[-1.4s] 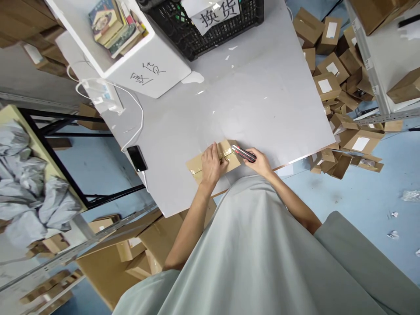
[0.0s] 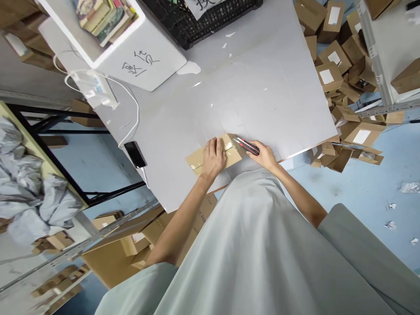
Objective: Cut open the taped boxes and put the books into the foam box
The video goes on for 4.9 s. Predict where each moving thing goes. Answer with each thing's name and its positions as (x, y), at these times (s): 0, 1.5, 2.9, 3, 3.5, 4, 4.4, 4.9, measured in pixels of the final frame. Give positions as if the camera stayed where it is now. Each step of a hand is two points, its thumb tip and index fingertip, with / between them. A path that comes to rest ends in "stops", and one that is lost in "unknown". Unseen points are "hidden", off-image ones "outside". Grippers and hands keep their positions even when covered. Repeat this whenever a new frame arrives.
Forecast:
small taped cardboard box: (213, 155) (219, 156) (237, 146) (237, 146) (239, 147) (238, 148) (237, 148) (216, 162)
red and black utility knife: (247, 146) (252, 156) (236, 163) (234, 164) (224, 165) (228, 172) (262, 152) (243, 155)
left hand: (224, 152)/(219, 138) (228, 156)/(224, 140) (215, 150)/(215, 144) (215, 151)/(215, 144) (217, 150)/(218, 143) (216, 152)/(216, 145) (214, 152)/(216, 145) (197, 163)/(193, 156)
right hand: (248, 153)/(247, 145) (250, 161)/(251, 155) (239, 170)/(234, 155) (237, 171)/(233, 156) (234, 178)/(227, 162) (243, 191)/(236, 175) (257, 162)/(262, 150) (240, 163)/(244, 157)

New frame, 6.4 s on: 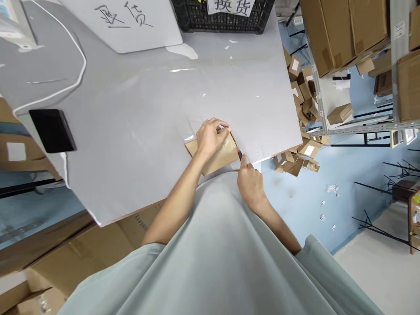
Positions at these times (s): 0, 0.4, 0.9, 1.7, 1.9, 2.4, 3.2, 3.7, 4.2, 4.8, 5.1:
small taped cardboard box: (213, 153) (214, 152) (238, 140) (229, 145) (228, 145) (229, 145) (239, 140) stops
red and black utility knife: (240, 155) (257, 154) (260, 137) (222, 149) (218, 150) (214, 151) (231, 144) (230, 143) (229, 142) (269, 129) (286, 128)
left hand: (229, 130)/(229, 129) (236, 145)/(231, 125) (238, 159)/(229, 118) (211, 159)/(201, 142) (210, 160)/(203, 143) (210, 160)/(203, 143) (222, 153)/(218, 138) (222, 153)/(218, 138) (222, 153)/(217, 138) (220, 154)/(215, 139) (227, 153)/(218, 134)
right hand: (247, 172)/(244, 156) (256, 160)/(257, 152) (257, 130)/(256, 138) (231, 150)/(226, 147) (228, 149)/(221, 147) (227, 151)/(220, 149) (243, 144)/(234, 143) (240, 142)/(232, 142) (239, 140)/(231, 141) (277, 128)/(270, 129) (285, 131)/(284, 131)

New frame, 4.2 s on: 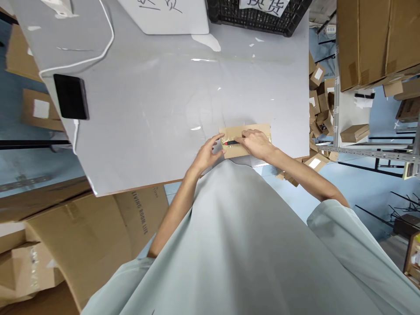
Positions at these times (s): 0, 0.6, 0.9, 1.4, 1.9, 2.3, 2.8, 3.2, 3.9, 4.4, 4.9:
small taped cardboard box: (245, 140) (244, 141) (244, 141) (244, 140) (231, 145) (214, 149) (211, 152) (209, 154) (212, 151) stops
red and black utility knife: (234, 142) (277, 137) (295, 138) (277, 146) (259, 140) (244, 145) (215, 167) (199, 165) (187, 161) (192, 167) (235, 175)
left hand: (224, 151)/(223, 135) (223, 151)/(221, 135) (230, 152)/(224, 131) (260, 155)/(269, 122) (223, 170)/(201, 128) (201, 175)/(185, 136) (188, 144)/(193, 135) (186, 147)/(192, 137) (189, 144)/(194, 136) stops
right hand: (244, 142)/(236, 141) (285, 137)/(279, 137) (293, 142)/(292, 141) (277, 142)/(275, 147) (256, 145)/(256, 142) (241, 153)/(243, 145) (213, 174)/(217, 161) (200, 174)/(200, 157) (194, 182)/(193, 160) (198, 190)/(197, 166) (234, 188)/(239, 169)

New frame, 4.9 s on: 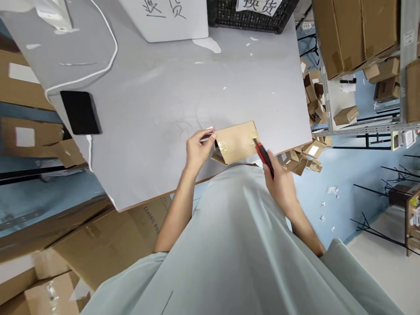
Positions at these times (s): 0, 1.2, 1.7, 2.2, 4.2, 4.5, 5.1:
small taped cardboard box: (236, 143) (235, 140) (233, 141) (232, 141) (236, 136) (238, 130) (220, 138)
red and black utility knife: (264, 157) (268, 132) (264, 130) (266, 140) (295, 133) stops
left hand: (216, 134)/(216, 130) (245, 117)/(242, 117) unknown
right hand: (266, 167)/(265, 152) (267, 144)/(262, 130) (263, 147)/(259, 132) (269, 160)/(261, 143) (260, 127)/(248, 123) (249, 142)/(247, 127) (232, 148)/(223, 143)

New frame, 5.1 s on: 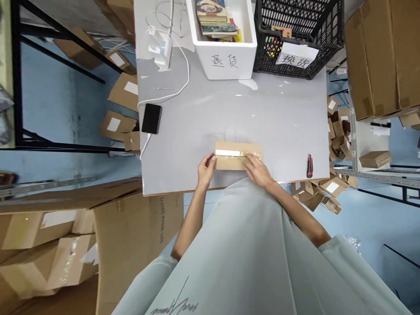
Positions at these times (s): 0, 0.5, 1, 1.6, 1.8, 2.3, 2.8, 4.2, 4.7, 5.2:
small taped cardboard box: (238, 157) (237, 155) (238, 152) (240, 159) (247, 153) (250, 147) (253, 150) (249, 151) (249, 153) (248, 154)
left hand: (215, 156)/(215, 154) (219, 158)/(215, 150) (219, 161)/(217, 157) (228, 182)/(222, 171) (230, 174)/(228, 165) (238, 160)/(232, 153) (239, 166)/(242, 152) (246, 151)/(250, 141) (243, 149)/(246, 144) (245, 151)/(247, 149)
right hand: (245, 168)/(240, 162) (258, 148)/(258, 141) (259, 136)/(261, 134) (258, 137)/(253, 138) (267, 133)/(262, 133) (264, 140)/(267, 133) (272, 148)/(271, 139) (260, 148)/(257, 143) stops

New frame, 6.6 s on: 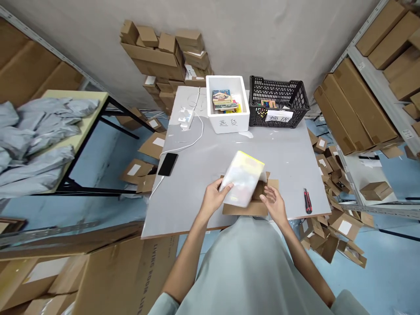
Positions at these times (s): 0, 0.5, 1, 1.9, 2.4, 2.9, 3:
small taped cardboard box: (255, 197) (258, 192) (239, 192) (248, 192) (280, 179) (302, 168) (304, 168)
book in translucent white wrap: (241, 179) (234, 193) (204, 194) (199, 194) stops
left hand: (232, 184)/(231, 182) (208, 192)/(220, 188) (193, 196)/(197, 192) (230, 196)/(228, 188) (259, 176)/(259, 175) (278, 163)/(274, 159) (270, 168)/(266, 163)
right hand: (261, 194)/(266, 186) (237, 197)/(236, 192) (222, 197)/(225, 188) (275, 192)/(281, 192) (300, 188)/(297, 194) (318, 184)/(316, 183) (317, 184)/(321, 181)

